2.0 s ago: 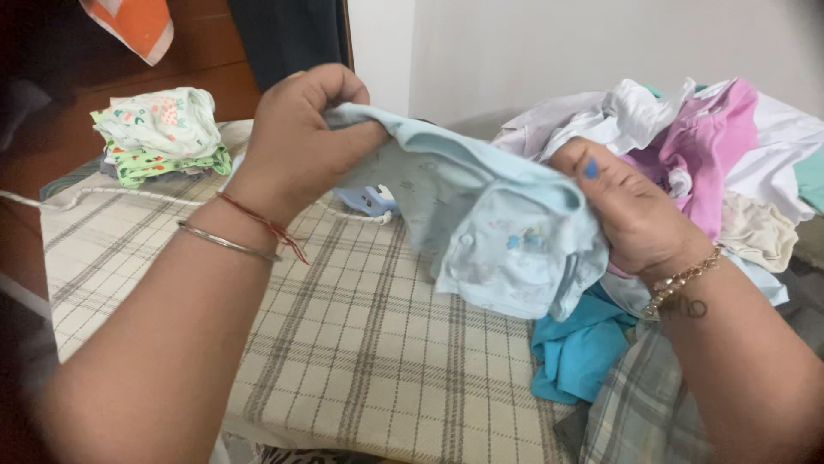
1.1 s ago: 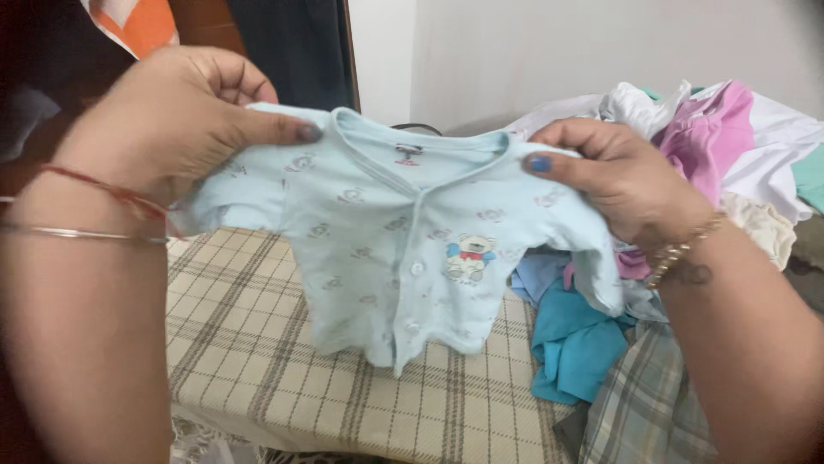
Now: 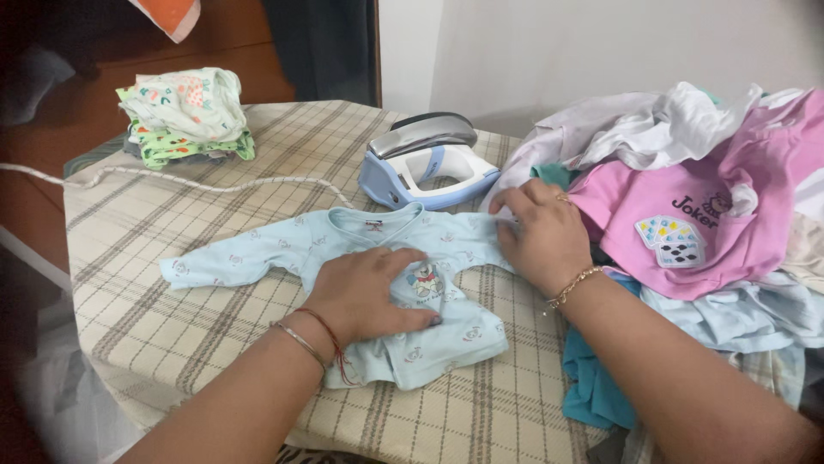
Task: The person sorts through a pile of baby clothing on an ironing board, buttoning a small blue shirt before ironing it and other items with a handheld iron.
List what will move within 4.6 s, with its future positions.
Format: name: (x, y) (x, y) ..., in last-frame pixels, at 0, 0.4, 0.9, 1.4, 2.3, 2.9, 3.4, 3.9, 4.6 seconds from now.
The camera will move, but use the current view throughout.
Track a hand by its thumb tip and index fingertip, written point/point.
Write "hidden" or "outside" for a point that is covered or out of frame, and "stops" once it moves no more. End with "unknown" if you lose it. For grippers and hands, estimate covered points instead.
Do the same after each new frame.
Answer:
light blue baby shirt: (393, 286) (393, 285) (385, 288) (403, 289) (388, 232) (399, 219) (404, 214) (397, 229) (365, 227)
blue and white corded iron: (427, 165) (427, 165) (447, 144) (609, 116) (559, 191) (668, 202) (708, 189) (588, 201) (441, 211)
left hand: (433, 323)/(421, 258) (435, 316)/(417, 257) (429, 311)/(415, 271) (428, 214)/(417, 211) (302, 174)/(292, 152) (473, 292)/(473, 281) (542, 231)/(554, 193) (399, 270)/(380, 203) (320, 195)/(287, 179)
right hand: (500, 220)/(503, 206) (478, 179)/(472, 184) (480, 125)/(488, 134) (673, 53)/(689, 56) (592, 157)/(593, 152) (700, 165)/(714, 163) (738, 157)/(746, 152) (599, 163)/(592, 161) (428, 172)/(442, 185)

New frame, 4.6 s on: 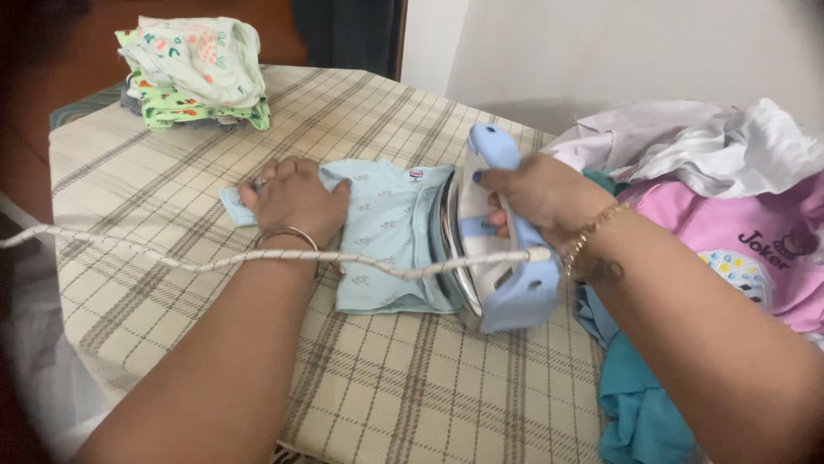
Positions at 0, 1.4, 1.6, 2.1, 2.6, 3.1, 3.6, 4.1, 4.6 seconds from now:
light blue baby shirt: (406, 235) (406, 235) (406, 235) (406, 235) (406, 235) (406, 235) (461, 263) (458, 253) (417, 240)
blue and white corded iron: (492, 229) (501, 259) (484, 210) (510, 272) (491, 230) (495, 239) (387, 223) (375, 216) (348, 171)
left hand: (343, 188)/(307, 167) (335, 187)/(304, 167) (338, 186)/(301, 164) (335, 187)/(301, 168) (338, 185)/(304, 163) (313, 168)/(292, 163) (279, 184)/(264, 175) (234, 137)/(217, 137) (237, 130)/(229, 139)
right hand: (474, 180)/(484, 195) (481, 207)/(510, 221) (470, 153)/(490, 178) (487, 222)/(514, 234) (476, 178)/(494, 194) (478, 186)/(484, 191) (367, 161)/(379, 182) (348, 160)/(368, 178) (323, 116)/(337, 137)

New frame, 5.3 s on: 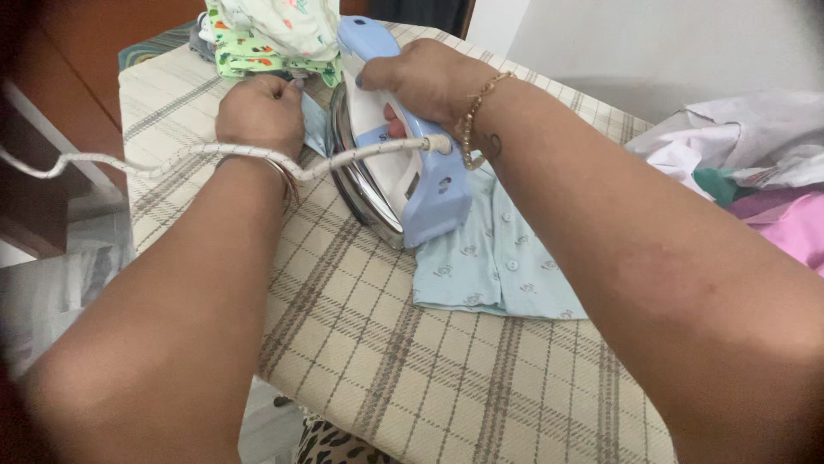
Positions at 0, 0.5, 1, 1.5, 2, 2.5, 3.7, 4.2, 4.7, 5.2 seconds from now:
light blue baby shirt: (492, 232) (541, 273) (503, 285) (519, 256) (530, 252) (387, 145) (473, 225) (483, 226) stops
blue and white corded iron: (393, 139) (430, 207) (489, 166) (466, 160) (465, 165) (486, 250) (604, 282) (575, 200) (600, 236) (581, 204)
left hand: (299, 81)/(291, 93) (298, 89)/(289, 98) (296, 86)/(290, 96) (295, 89)/(286, 97) (293, 92)/(286, 100) (293, 92)/(282, 99) (286, 94)/(270, 100) stops
right hand: (366, 81)/(375, 100) (402, 151)/(418, 168) (480, 86)/(482, 115) (457, 94)/(468, 114) (449, 98)/(460, 126) (459, 179)/(472, 199) (593, 226)/(597, 235) (569, 137)/(573, 160) (608, 175)/(613, 200) (587, 135)/(592, 156)

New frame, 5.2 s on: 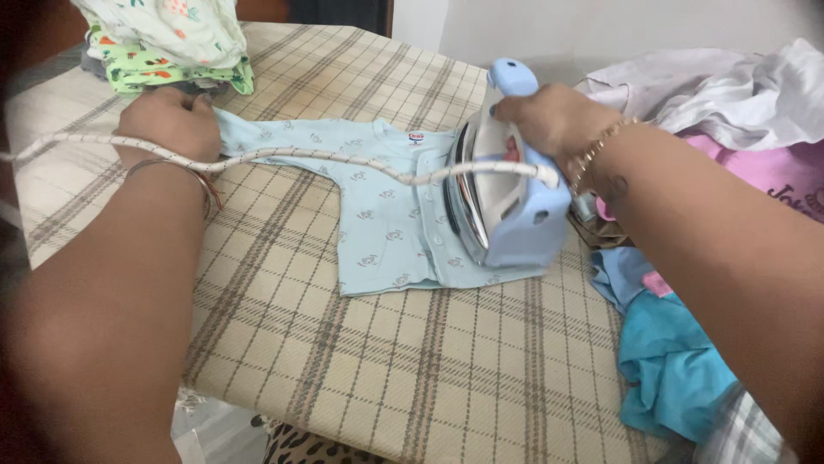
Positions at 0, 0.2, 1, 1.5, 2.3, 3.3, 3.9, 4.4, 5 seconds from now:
light blue baby shirt: (412, 206) (408, 208) (401, 205) (406, 208) (395, 208) (460, 256) (399, 210) (414, 213) (408, 207)
blue and white corded iron: (505, 174) (508, 234) (493, 203) (483, 169) (500, 249) (345, 201) (536, 259) (579, 270) (543, 253)
left hand: (204, 102)/(193, 113) (205, 103)/(192, 113) (202, 102)/(191, 112) (201, 104)/(193, 113) (205, 110)/(195, 117) (208, 108)/(202, 117) (201, 107)/(191, 118) (196, 109)/(186, 119) (228, 115)/(204, 106)
right hand: (496, 107)/(508, 127) (502, 176)/(513, 187) (487, 147)/(497, 162) (475, 111)/(486, 129) (503, 183)/(511, 198) (307, 138)/(335, 163) (584, 186)/(581, 236) (625, 271)/(589, 300) (603, 92)/(607, 111)

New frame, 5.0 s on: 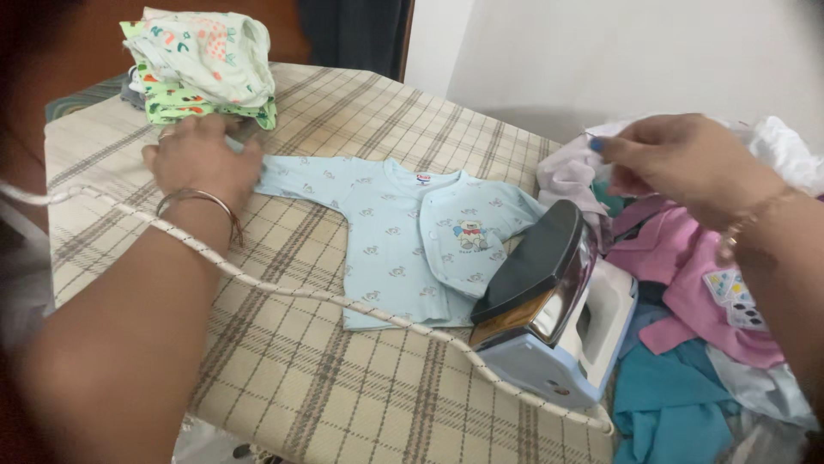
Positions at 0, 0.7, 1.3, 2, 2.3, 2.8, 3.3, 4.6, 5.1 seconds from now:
light blue baby shirt: (418, 238) (426, 227) (428, 96) (485, 67) (390, 183) (390, 183) (390, 183) (390, 183) (389, 171)
blue and white corded iron: (556, 307) (556, 307) (556, 307) (556, 307) (556, 307) (556, 307) (540, 277) (445, 158) (577, 249)
left hand: (256, 142)/(233, 132) (306, 169)/(298, 158) outside outside (236, 81)/(242, 77) (387, 200)/(369, 178) (388, 212)/(341, 168) (329, 161)/(319, 172) (394, 212)/(368, 206)
right hand: (608, 148)/(611, 164) (518, 144)/(517, 146) (628, 26)/(635, 43) (642, 49)/(626, 44) (632, 63)/(598, 43) (658, 272)/(642, 283) (587, 282)/(565, 282) (436, 151)/(456, 114) (579, 188)/(576, 216)

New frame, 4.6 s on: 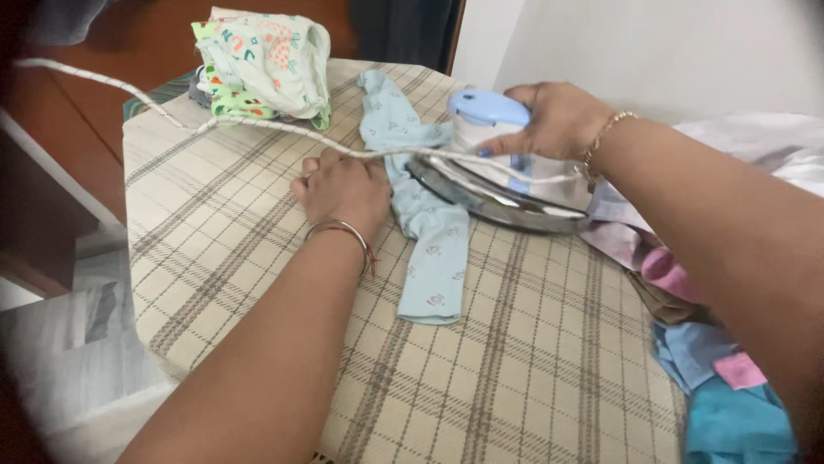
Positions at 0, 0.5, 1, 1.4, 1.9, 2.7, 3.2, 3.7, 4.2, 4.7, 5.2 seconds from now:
light blue baby shirt: (418, 187) (429, 175) (435, 169) (427, 186) (445, 194) (462, 207) (444, 208) stops
blue and white corded iron: (500, 165) (645, 269) (629, 280) (637, 287) (649, 288) (682, 263) (535, 177) (507, 164) (517, 164) (539, 204) (517, 150)
left hand: (374, 165)/(362, 174) (440, 219)/(412, 211) (452, 244)/(439, 227) (500, 258)/(473, 238) (545, 221)/(540, 225) (476, 237)/(437, 176) (412, 179)/(388, 157) (414, 185)/(384, 157) (411, 183)/(384, 155) stops
right hand: (485, 157)/(504, 118) (639, 199)/(634, 230) (670, 234)/(633, 259) (668, 239)/(636, 265) (674, 243)/(643, 277) (716, 222)/(679, 252) (504, 127)/(538, 138) (481, 114)/(517, 123) (491, 113)/(527, 133) (512, 143)/(543, 156) (504, 100)/(534, 127)

